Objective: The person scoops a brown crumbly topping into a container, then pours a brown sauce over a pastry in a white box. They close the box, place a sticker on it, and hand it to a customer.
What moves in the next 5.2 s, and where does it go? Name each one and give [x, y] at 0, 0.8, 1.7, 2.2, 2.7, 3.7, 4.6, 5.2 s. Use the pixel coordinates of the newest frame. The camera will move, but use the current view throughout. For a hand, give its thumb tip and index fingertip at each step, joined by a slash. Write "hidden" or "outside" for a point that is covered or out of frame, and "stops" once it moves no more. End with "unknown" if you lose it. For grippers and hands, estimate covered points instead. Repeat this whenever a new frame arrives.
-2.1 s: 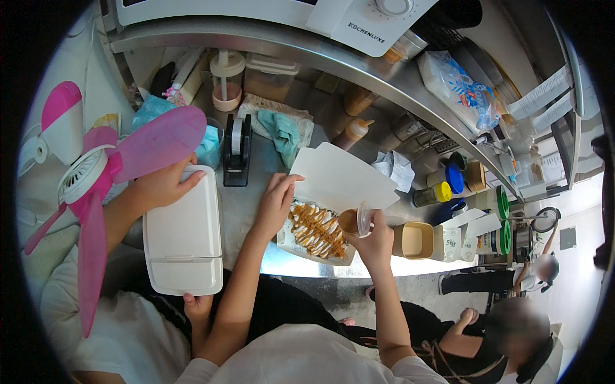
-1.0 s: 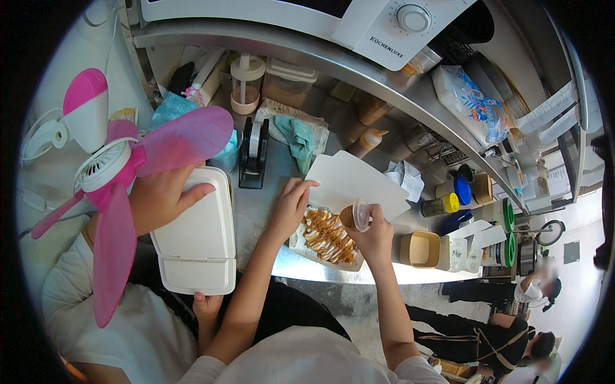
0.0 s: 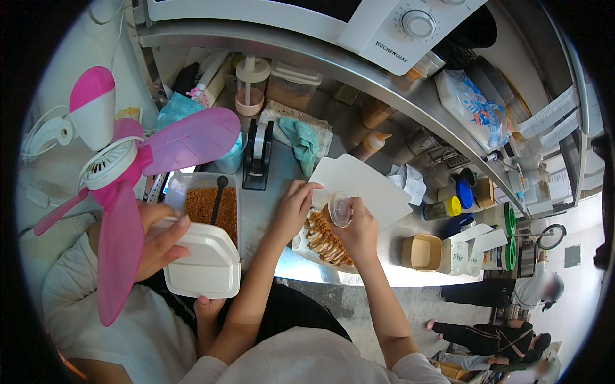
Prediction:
clear lidded cup of brown sauce: [335, 211] [339, 210] [355, 212] [377, 200] [363, 226] [427, 207] [426, 90] [426, 97]
left hand: [311, 194]/[319, 186] [311, 193]/[319, 185] [306, 192]/[315, 187] [284, 193]/[286, 183] [300, 238]/[304, 226] [322, 244]/[343, 220] [259, 270]/[265, 246] [265, 275]/[269, 255]
right hand: [332, 221]/[348, 205] [333, 218]/[352, 207] [342, 227]/[371, 209] [363, 220]/[401, 179] [349, 246]/[390, 200] [413, 226]/[449, 179] [428, 113]/[440, 62] [443, 117]/[428, 86]

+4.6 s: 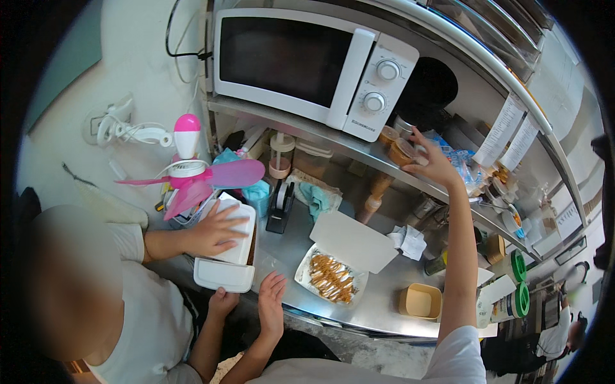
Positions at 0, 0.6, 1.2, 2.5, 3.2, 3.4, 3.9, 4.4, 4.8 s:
left hand: [263, 287]/[273, 273] [268, 296]/[276, 283] [277, 288]/[281, 276] [288, 269]/[292, 265] [323, 222]/[323, 216] [318, 215]/[318, 221] [313, 214]/[314, 217] [317, 213]/[313, 218] [319, 218]/[309, 217]
right hand: [404, 169]/[411, 127] [416, 170]/[399, 147] [412, 163]/[397, 141] [371, 232]/[371, 218] [369, 241]/[371, 232] [370, 237]/[365, 234] [371, 235]/[368, 233] [366, 232]/[368, 233] [361, 233]/[368, 236]

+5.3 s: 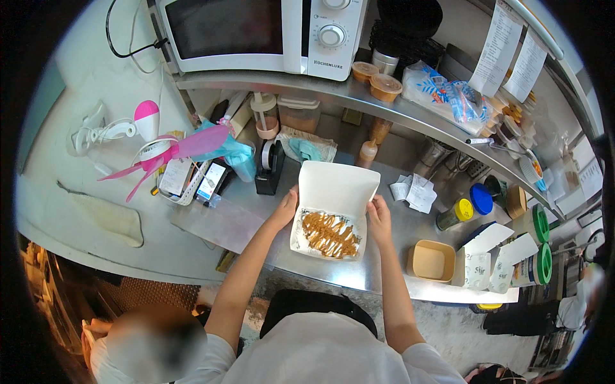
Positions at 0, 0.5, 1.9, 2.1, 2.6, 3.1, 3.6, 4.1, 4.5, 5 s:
white takeaway food box: [332, 213] [333, 215] [332, 215] [332, 215] [332, 215] [332, 217] [328, 226] [331, 232] stops
left hand: [295, 189]/[304, 183] [307, 198]/[309, 198] [317, 177]/[323, 167] [326, 176]/[333, 167] [321, 177]/[340, 171] [324, 178]/[330, 167] [310, 197]/[314, 185] [306, 257]/[315, 239] [304, 257]/[315, 238] [306, 258]/[318, 245]
right hand: [367, 202]/[365, 196] [361, 209]/[363, 202] [367, 188]/[366, 173] [363, 180]/[359, 170] [369, 184]/[354, 174] [363, 180]/[360, 174] [364, 204]/[360, 199] [351, 260]/[350, 240] [345, 264]/[341, 245] [346, 262]/[340, 247]

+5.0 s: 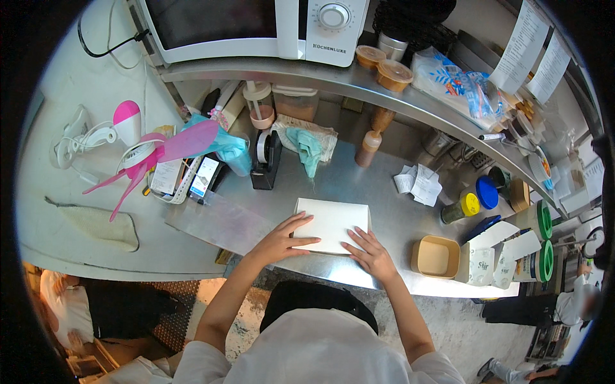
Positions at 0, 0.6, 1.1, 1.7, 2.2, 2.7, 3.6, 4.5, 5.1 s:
white takeaway food box: [332, 227] [333, 227] [333, 224] [347, 218] [344, 217] [343, 219] [337, 221] stops
left hand: [307, 255]/[319, 242] [309, 258]/[323, 247] [318, 253]/[325, 244] [331, 247]/[337, 240] [337, 245]/[346, 234] [341, 244]/[343, 234] [331, 247]/[331, 240] [330, 247]/[342, 235] [340, 248]/[344, 235]
right hand: [349, 259]/[342, 243] [351, 258]/[344, 248] [349, 256]/[345, 246] [266, 157]/[268, 165] [272, 165]/[268, 171] [264, 189]/[261, 189] [341, 246]/[354, 242] [340, 248]/[355, 250] [346, 243]/[362, 246]

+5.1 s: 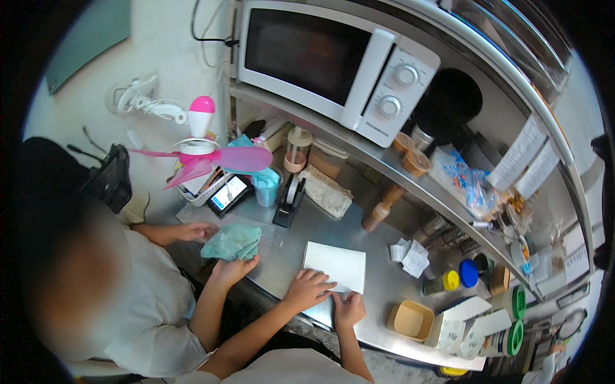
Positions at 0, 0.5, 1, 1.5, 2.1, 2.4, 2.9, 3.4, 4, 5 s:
left hand: [329, 293]/[336, 283] [331, 292]/[336, 281] [281, 221]/[283, 207] [300, 219]/[295, 211] [304, 216]/[290, 214] [302, 215]/[291, 219] [299, 212]/[303, 214] [302, 214]/[302, 216] [298, 212]/[295, 214] [265, 239]/[274, 226]
right hand: [334, 292]/[348, 297] [336, 294]/[350, 278] [292, 205]/[290, 213] [301, 199]/[299, 204] [328, 324]/[321, 328] [339, 359]/[333, 360] [333, 356]/[328, 357] [334, 352]/[329, 355] [373, 334]/[368, 337] [397, 292]/[394, 293]

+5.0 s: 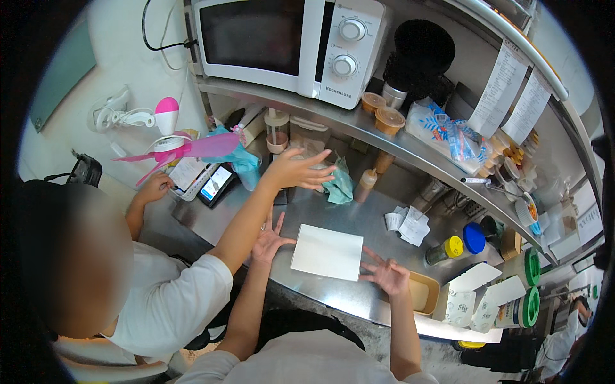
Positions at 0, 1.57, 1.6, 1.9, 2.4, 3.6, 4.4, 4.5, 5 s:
white takeaway food box: [328, 252] [328, 265] [328, 265] [328, 265] [327, 264] [320, 253] [345, 282] [343, 280] [338, 259]
left hand: [254, 223]/[262, 209] [254, 223]/[255, 222] [254, 223]/[255, 222] [273, 229]/[260, 224] [296, 255]/[265, 248] [294, 254]/[269, 236] [315, 260]/[293, 231] [310, 260]/[290, 231] [307, 255]/[274, 227]
right hand: [394, 263]/[390, 265] [377, 288]/[385, 291] [376, 288]/[385, 292] [371, 286]/[380, 284] [361, 287]/[370, 287] [355, 279]/[361, 280] [341, 273]/[342, 264] [350, 273]/[347, 265] [366, 281]/[365, 271]

